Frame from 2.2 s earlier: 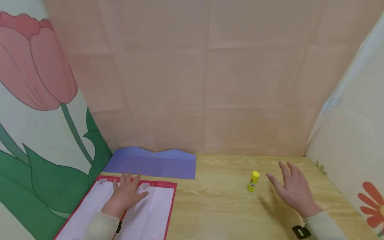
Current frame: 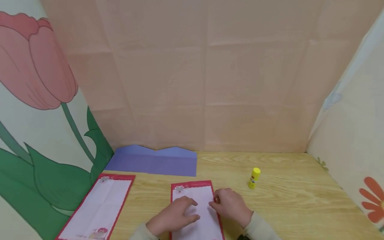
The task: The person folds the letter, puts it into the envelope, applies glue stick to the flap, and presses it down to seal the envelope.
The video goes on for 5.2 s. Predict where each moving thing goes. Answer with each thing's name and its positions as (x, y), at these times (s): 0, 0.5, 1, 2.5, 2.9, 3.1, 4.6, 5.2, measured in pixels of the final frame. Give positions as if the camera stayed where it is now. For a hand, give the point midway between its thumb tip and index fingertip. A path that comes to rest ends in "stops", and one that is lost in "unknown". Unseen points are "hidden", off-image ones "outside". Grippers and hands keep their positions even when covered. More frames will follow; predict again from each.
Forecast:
red-bordered white letter paper: (196, 212) (196, 212) (195, 212) (205, 190) (206, 188) (205, 189) (206, 205) (207, 206)
left hand: (204, 211) (181, 201) (183, 196) (188, 187) (189, 185) (189, 184) (192, 185) (191, 188)
right hand: (219, 205) (222, 205) (221, 207) (233, 182) (234, 180) (233, 181) (231, 187) (231, 185)

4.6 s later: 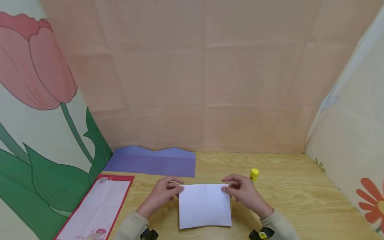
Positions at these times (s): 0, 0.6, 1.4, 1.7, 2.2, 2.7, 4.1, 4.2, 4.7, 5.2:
red-bordered white letter paper: (205, 205) (205, 207) (209, 200) (209, 198) (205, 198) (205, 192) (205, 188) (205, 188) (207, 195) (210, 203)
left hand: (191, 186) (190, 188) (193, 187) (197, 187) (200, 187) (206, 186) (205, 189) (205, 190) (205, 190) (205, 194)
right hand: (229, 187) (229, 186) (229, 182) (226, 181) (219, 184) (210, 189) (209, 195) (210, 195) (215, 185) (216, 186)

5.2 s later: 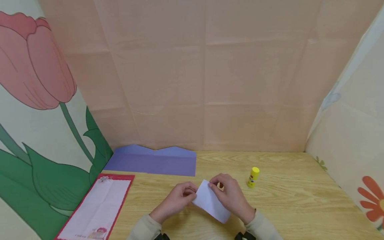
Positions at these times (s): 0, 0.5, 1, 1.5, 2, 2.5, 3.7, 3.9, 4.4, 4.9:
red-bordered white letter paper: (211, 202) (210, 211) (208, 212) (205, 208) (200, 206) (199, 202) (198, 205) (198, 205) (200, 200) (203, 193)
left hand: (206, 193) (209, 193) (207, 192) (202, 189) (197, 187) (194, 186) (203, 191) (203, 191) (198, 189) (194, 193)
right hand: (216, 185) (210, 194) (210, 196) (213, 195) (219, 197) (220, 195) (217, 194) (217, 194) (220, 189) (224, 185)

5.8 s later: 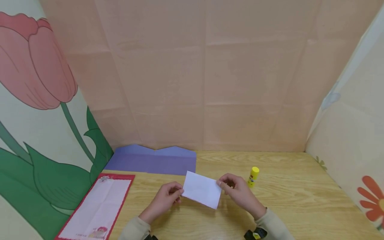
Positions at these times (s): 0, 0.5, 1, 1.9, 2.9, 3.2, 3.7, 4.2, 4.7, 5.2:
red-bordered white letter paper: (202, 189) (203, 187) (201, 184) (199, 182) (207, 190) (208, 191) (209, 192) (209, 191) (211, 189) (212, 189)
purple envelope: (173, 162) (173, 162) (173, 162) (173, 162) (173, 162) (173, 162) (174, 163) (181, 172) (188, 185) (193, 193)
left hand: (191, 191) (192, 192) (192, 191) (189, 188) (198, 190) (187, 181) (183, 178) (190, 191) (196, 211) (196, 214)

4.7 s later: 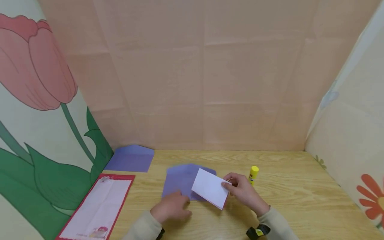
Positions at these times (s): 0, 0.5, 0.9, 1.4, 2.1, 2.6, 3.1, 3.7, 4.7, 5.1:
red-bordered white letter paper: (211, 188) (211, 188) (212, 188) (213, 188) (214, 170) (211, 169) (208, 176) (206, 182) (220, 172) (218, 171)
purple envelope: (188, 184) (193, 192) (193, 191) (194, 192) (202, 195) (205, 198) (205, 197) (205, 197) (208, 176) (206, 173)
left hand: (196, 210) (196, 213) (188, 195) (190, 195) (191, 196) (192, 197) (193, 197) (193, 197) (189, 171) (202, 183)
right hand: (229, 184) (229, 183) (231, 183) (231, 182) (235, 175) (231, 176) (229, 178) (225, 184) (230, 179) (228, 179)

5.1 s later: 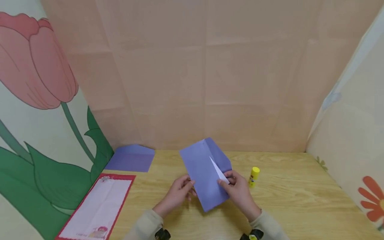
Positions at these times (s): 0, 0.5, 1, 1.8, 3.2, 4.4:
purple envelope: (207, 174) (207, 177) (208, 179) (210, 180) (210, 185) (204, 188)
left hand: (202, 183) (197, 186) (199, 188) (201, 189) (206, 191) (186, 202)
right hand: (229, 179) (227, 182) (226, 178) (224, 178) (223, 179) (228, 199)

